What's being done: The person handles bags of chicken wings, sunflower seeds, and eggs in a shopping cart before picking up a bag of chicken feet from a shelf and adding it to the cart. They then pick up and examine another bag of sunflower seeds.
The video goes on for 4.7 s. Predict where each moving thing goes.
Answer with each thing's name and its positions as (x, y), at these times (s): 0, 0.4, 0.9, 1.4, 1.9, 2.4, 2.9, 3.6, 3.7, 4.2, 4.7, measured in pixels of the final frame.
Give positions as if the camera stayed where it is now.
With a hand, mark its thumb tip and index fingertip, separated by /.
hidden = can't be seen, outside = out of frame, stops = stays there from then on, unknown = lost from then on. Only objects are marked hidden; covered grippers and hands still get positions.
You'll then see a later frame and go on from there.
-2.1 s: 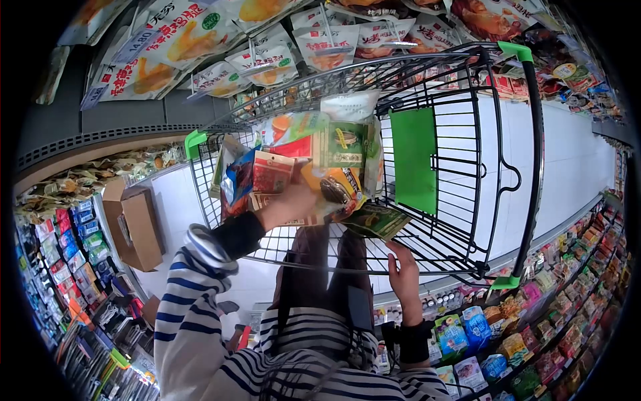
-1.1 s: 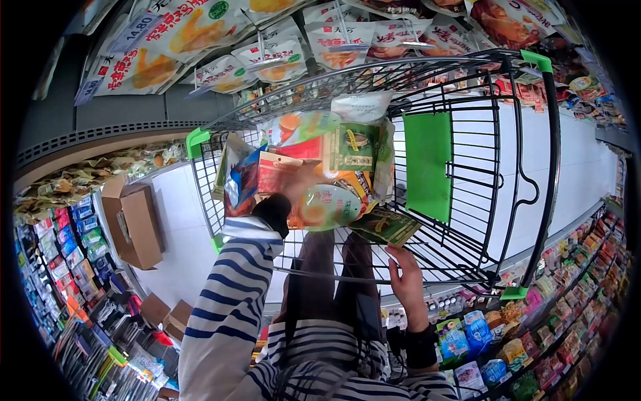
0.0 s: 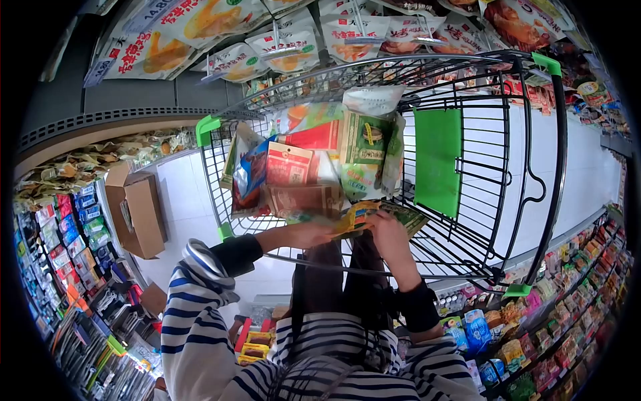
orange sunflower seed bag: (359, 216) (396, 207) (427, 191) (422, 183) (420, 196) (378, 181) (375, 180) (378, 182) (356, 171) (362, 204) (360, 221)
round light green egg pack: (312, 218) (334, 212) (338, 215) (341, 221) (341, 230) stops
left hand: (332, 242)/(335, 235) (316, 216)/(323, 207) (321, 227)/(337, 212) (338, 220)/(345, 197) (374, 242)/(379, 222) (358, 219)/(360, 205) (354, 221)/(356, 209) (357, 222)/(359, 209) (336, 202)/(337, 195) (334, 204)/(342, 190) (352, 226)/(351, 206)
right hand: (373, 228)/(367, 218) (422, 224)/(422, 217) (454, 224)/(453, 218) (454, 215)/(454, 209) (487, 192)/(475, 185) (388, 233)/(393, 216) (385, 233)/(389, 216) (391, 232)/(393, 214) (396, 232)/(399, 216) (405, 254)/(408, 242) (419, 266)/(423, 255)

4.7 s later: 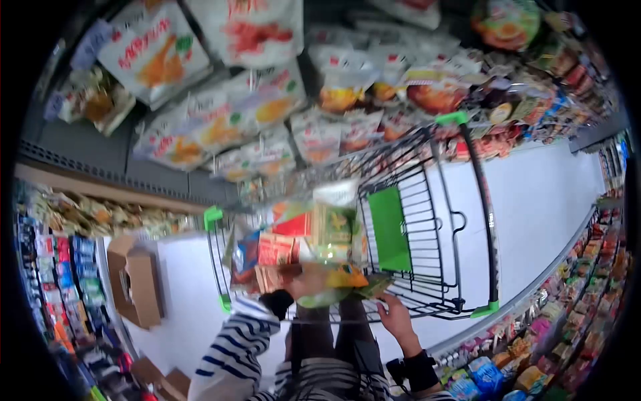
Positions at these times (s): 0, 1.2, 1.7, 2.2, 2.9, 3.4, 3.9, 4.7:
wire shopping cart with green trim: (351, 233) (339, 291) (349, 268) (351, 261) (389, 324) (386, 320) (368, 304) (340, 307)
left hand: (328, 289)/(326, 275) (291, 329)/(288, 320) (296, 331)/(285, 313) (309, 324)/(297, 308) (356, 334)/(347, 320) (379, 344)/(374, 334) (373, 338)/(362, 331) (334, 346)/(328, 344)
right hand: (380, 304)/(381, 296) (373, 355)/(375, 343) unknown

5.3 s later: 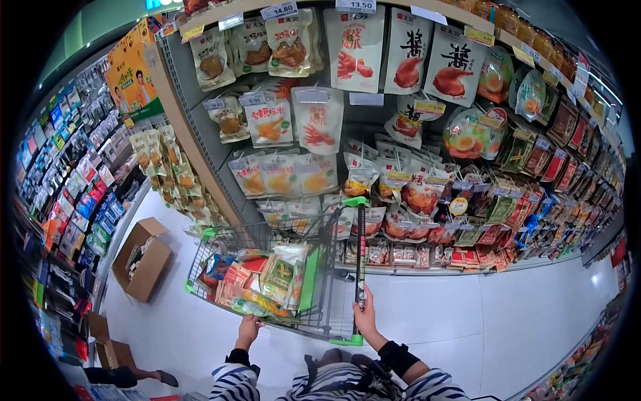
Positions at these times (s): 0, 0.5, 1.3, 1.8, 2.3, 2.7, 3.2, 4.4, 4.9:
wire shopping cart with green trim: (282, 274) (280, 271) (282, 261) (266, 230) stops
white chicken feet bag: (354, 51) (354, 51) (354, 51) (358, 50) (356, 51) (361, 61) (368, 118) (348, 153) (349, 155)
left hand: (263, 324)/(260, 321) (324, 304)/(317, 294) (330, 280)/(326, 259) (326, 179)/(325, 178) (328, 69)/(321, 65) (337, 84)/(341, 86) (340, 126)/(347, 127) (368, 150)/(378, 159) (369, 152)/(379, 161)
right hand: (355, 301)/(366, 284) (344, 306)/(350, 291) (414, 97)/(408, 97) (373, 54)/(373, 56) (379, 43)/(373, 45) (387, 56)/(378, 57) (392, 136)/(386, 132) unknown

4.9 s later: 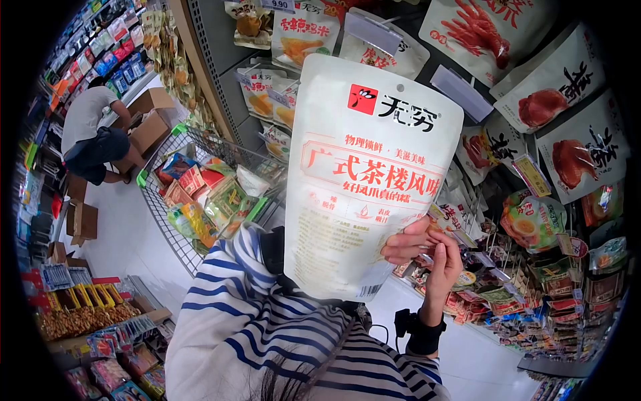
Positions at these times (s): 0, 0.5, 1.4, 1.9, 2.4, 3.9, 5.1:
wire shopping cart with green trim: (216, 197) (216, 197) (216, 197) (216, 197) (216, 197) (216, 197) (218, 223)
white chicken feet bag: (365, 178) (356, 174) (347, 166) (340, 160) (399, 172) (404, 314) (108, 307)
left hand: (399, 203)/(404, 231) (396, 189)/(405, 222) (390, 173)/(399, 195) (368, 153)/(388, 168) (356, 160)/(367, 164) (379, 331)/(375, 309) (127, 333)/(120, 323)

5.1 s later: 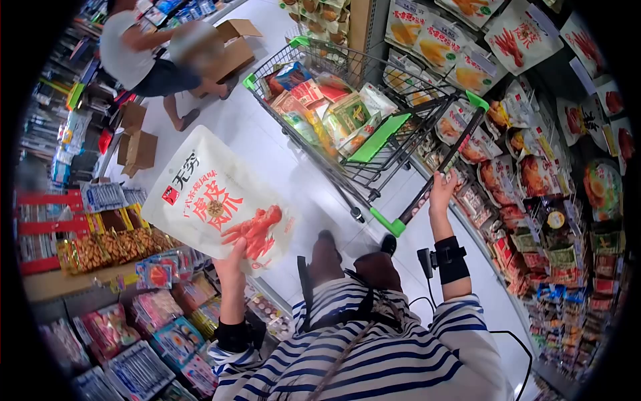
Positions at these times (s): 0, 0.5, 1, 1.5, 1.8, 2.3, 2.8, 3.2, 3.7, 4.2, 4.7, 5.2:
wire shopping cart with green trim: (361, 125) (370, 138) (372, 146) (361, 149) stops
white chicken feet bag: (218, 200) (218, 148) (271, 58) (278, 25) (279, 17) (295, 33) (293, 49) (308, 52) (362, 115) (376, 86) stops
green and tan sunflower seed bag: (347, 116) (347, 116) (347, 116) (347, 116) (347, 116) (364, 117) (365, 133) (388, 119) (399, 136) (397, 122) (360, 85) (352, 90)
left hand: (242, 240)/(229, 228) (230, 191)/(219, 180) (263, 92)/(259, 88) (271, 48)/(269, 47) (271, 38)/(270, 35) (285, 52)/(283, 49) (284, 69)/(280, 66) (295, 72)/(294, 70) (351, 122)/(354, 118) (360, 101)/(367, 96) (347, 71)/(352, 72) (337, 79)/(340, 79)
right hand: (438, 172)/(449, 168) (453, 190)/(465, 184) (448, 203)/(463, 195) (468, 199)/(481, 195) (392, 100)/(398, 92) (347, 109)/(364, 117) (366, 128)/(380, 130) (391, 122)/(393, 125) (400, 140)/(403, 145) (400, 129)/(404, 133) (385, 96)/(384, 95) (358, 91)/(364, 89)

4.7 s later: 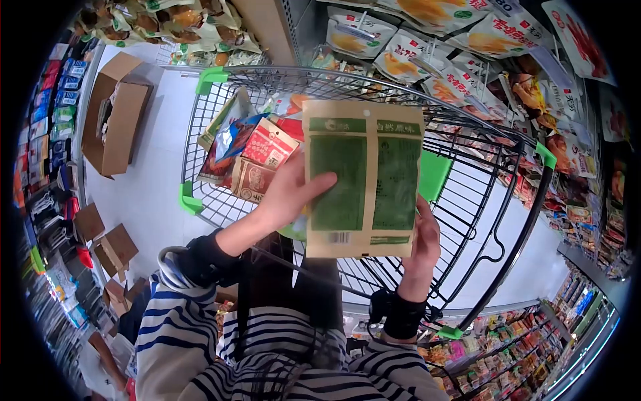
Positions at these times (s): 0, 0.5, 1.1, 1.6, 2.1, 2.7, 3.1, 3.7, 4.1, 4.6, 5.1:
green and tan sunflower seed bag: (362, 178) (345, 184) (336, 186) (339, 185) (337, 187) (338, 189) (340, 192) (330, 191) (329, 191) (327, 193) (323, 195)
left hand: (331, 177)/(336, 160) (312, 188)/(313, 173) (288, 156)/(306, 161) (290, 153)/(308, 154) (290, 153)/(302, 173) (290, 157)/(303, 175) (291, 162)/(302, 179) (298, 167)/(306, 167) (298, 166)/(300, 170) (298, 168)/(293, 173) (285, 167)/(295, 165)
right hand: (427, 223)/(413, 189) (367, 206)/(370, 182) (363, 211)/(364, 189) (366, 212)/(369, 191) (363, 212)/(364, 193) (363, 214)/(365, 195) (362, 216)/(365, 197) (352, 215)/(354, 198) (349, 211)/(350, 196) (348, 211)/(349, 193) (345, 213)/(345, 197)

